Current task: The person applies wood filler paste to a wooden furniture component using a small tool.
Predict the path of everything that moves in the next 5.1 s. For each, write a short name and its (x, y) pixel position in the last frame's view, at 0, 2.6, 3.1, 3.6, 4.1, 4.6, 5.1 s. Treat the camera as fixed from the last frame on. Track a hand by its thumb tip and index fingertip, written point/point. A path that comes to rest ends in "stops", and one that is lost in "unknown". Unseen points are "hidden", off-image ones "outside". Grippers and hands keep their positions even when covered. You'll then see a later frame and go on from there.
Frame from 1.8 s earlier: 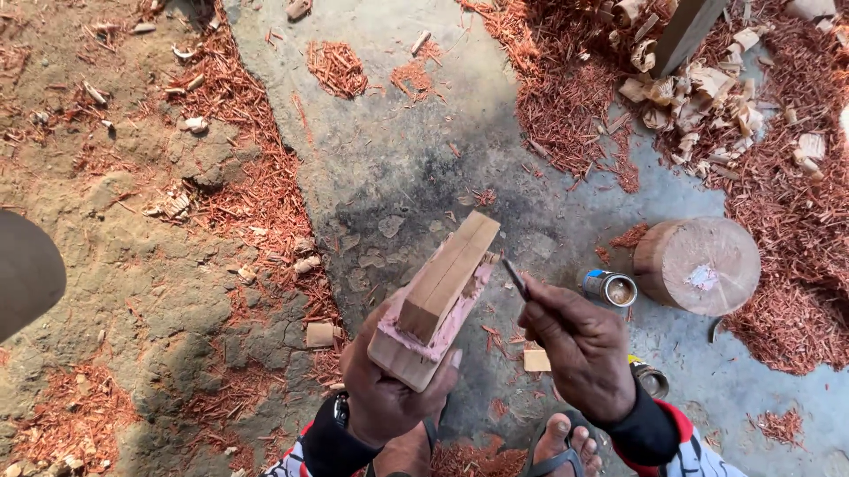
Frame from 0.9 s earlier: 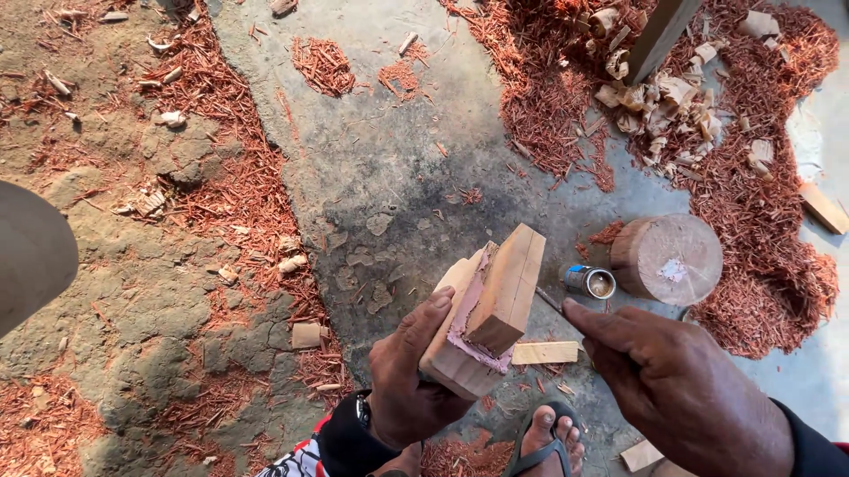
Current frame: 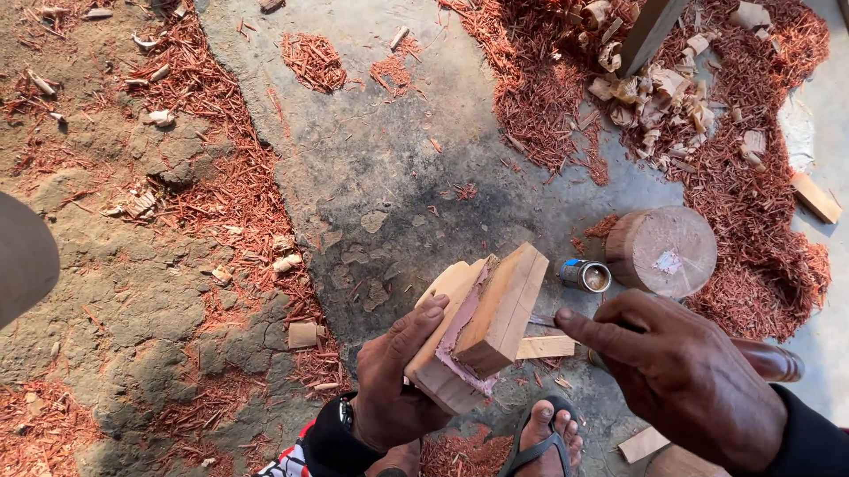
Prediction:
shaped wooden furniture piece with pink filler seam: (478, 325) hidden (425, 311) (419, 307) (414, 307) (411, 310) (445, 309)
small chisel with brown wooden handle: (554, 325) (684, 272) (530, 290) (502, 284) (506, 291) (513, 282) (541, 284)
right hand: (605, 361)/(561, 319) (693, 290)/(691, 286) (548, 320)/(540, 302) (515, 308)/(509, 291) (522, 320)/(519, 299) (532, 303)/(519, 293) (568, 319)/(554, 295)

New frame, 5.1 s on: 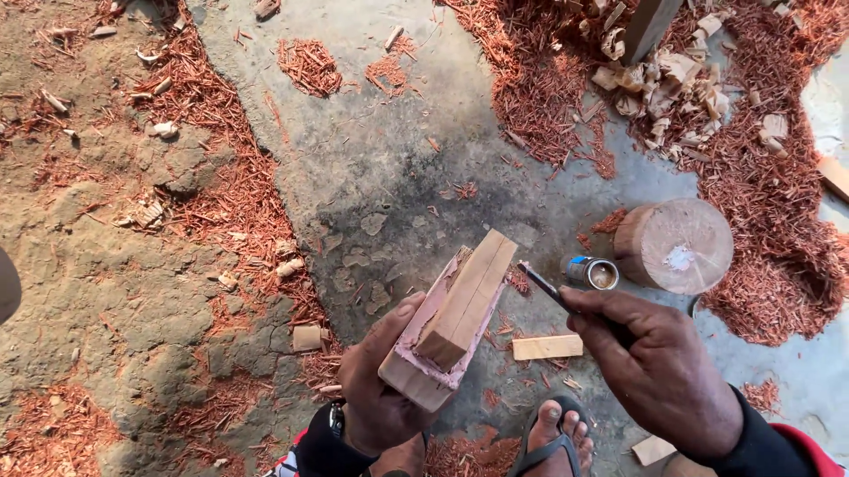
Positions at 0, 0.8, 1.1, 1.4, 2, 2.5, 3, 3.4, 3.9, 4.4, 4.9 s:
shaped wooden furniture piece with pink filler seam: (450, 318) (454, 321) (458, 315) (458, 318) (470, 365) (436, 380) (426, 357) (418, 347) (411, 346) (416, 357) (412, 363)
small chisel with brown wooden handle: (550, 290) (543, 302) (546, 319) (545, 356) (644, 387) (541, 352) (511, 351) (496, 344) (520, 327) (499, 366) (506, 344)
left hand: (454, 379)/(400, 305) (461, 372)/(409, 301) (470, 377)/(411, 302) (469, 373)/(412, 300) (453, 416)/(425, 340) (411, 421)/(404, 353) (389, 368)/(403, 313) (382, 361)/(397, 304) (366, 363)/(388, 304) (370, 373)/(395, 316) (372, 369)/(396, 314)
right hand: (579, 327)/(565, 302) (578, 340)/(557, 308) (579, 362)/(562, 322) (588, 401)/(563, 368) (699, 434)/(667, 392) (570, 366)/(553, 358) (554, 354)/(518, 342) (526, 343)/(505, 338) (547, 322)/(531, 314) (516, 359)/(494, 357) (541, 349)/(511, 329)

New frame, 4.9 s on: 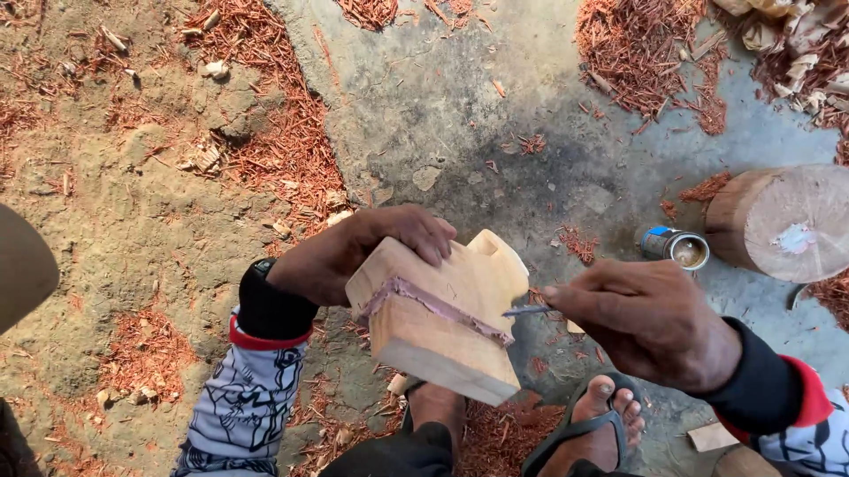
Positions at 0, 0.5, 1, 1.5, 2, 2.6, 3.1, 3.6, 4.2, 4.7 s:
shaped wooden furniture piece with pink filler seam: (438, 314) (441, 310) (453, 318) (457, 321) (455, 312) (461, 308) (458, 298) (447, 291) (452, 289) (439, 291)
small chisel with brown wooden handle: (544, 310) (547, 342) (536, 345) (536, 324) (562, 322) (544, 323) (564, 334) (583, 290) (514, 312) (537, 299)
left hand: (398, 314)/(429, 264) (408, 302)/(445, 256) (435, 312)/(470, 273) (437, 311)/(470, 272) (431, 306)/(464, 263) (433, 310)/(469, 260) (427, 298)/(461, 251) (399, 301)/(436, 246) (403, 305)/(430, 248) (391, 281)/(415, 245)
right hand: (583, 321)/(552, 297) (613, 347)/(555, 331) (597, 351)/(537, 332) (605, 334)/(538, 311) (613, 339)/(569, 316) (609, 365)/(561, 322) (612, 375)/(576, 328) (599, 313)/(591, 297) (526, 326)/(523, 311) (547, 307)/(551, 287)

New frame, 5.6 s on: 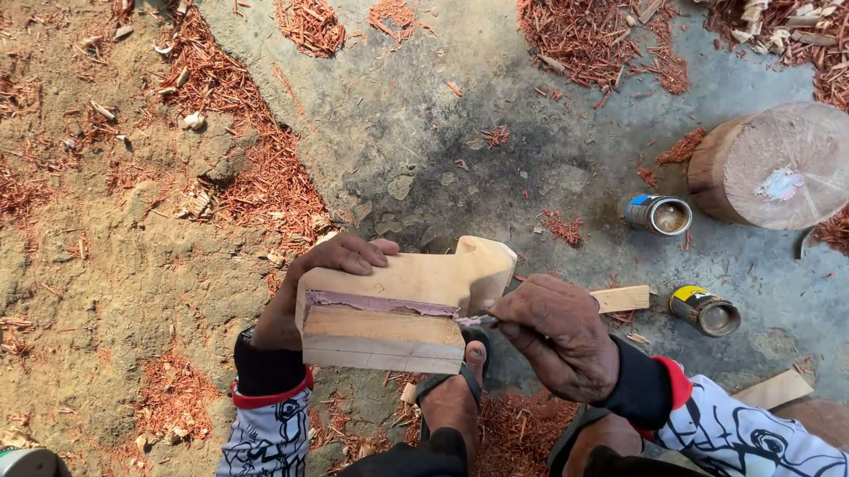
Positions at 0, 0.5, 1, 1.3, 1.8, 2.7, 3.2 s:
small chisel with brown wooden handle: (488, 319) (495, 302) (475, 322) (482, 318) (491, 324) (499, 299) hidden
left hand: (312, 263)/(369, 276) (312, 275)/(364, 277) (365, 333)/(370, 278) (333, 295)/(365, 281) (358, 334)/(371, 286) (307, 287)/(360, 292) (343, 299)/(371, 281)
right hand: (501, 325)/(493, 312) (509, 317)/(498, 296) (486, 329)/(488, 319) (503, 334)/(495, 318) (500, 336)/(500, 324) (518, 323)/(509, 307) (616, 289)/(621, 276)

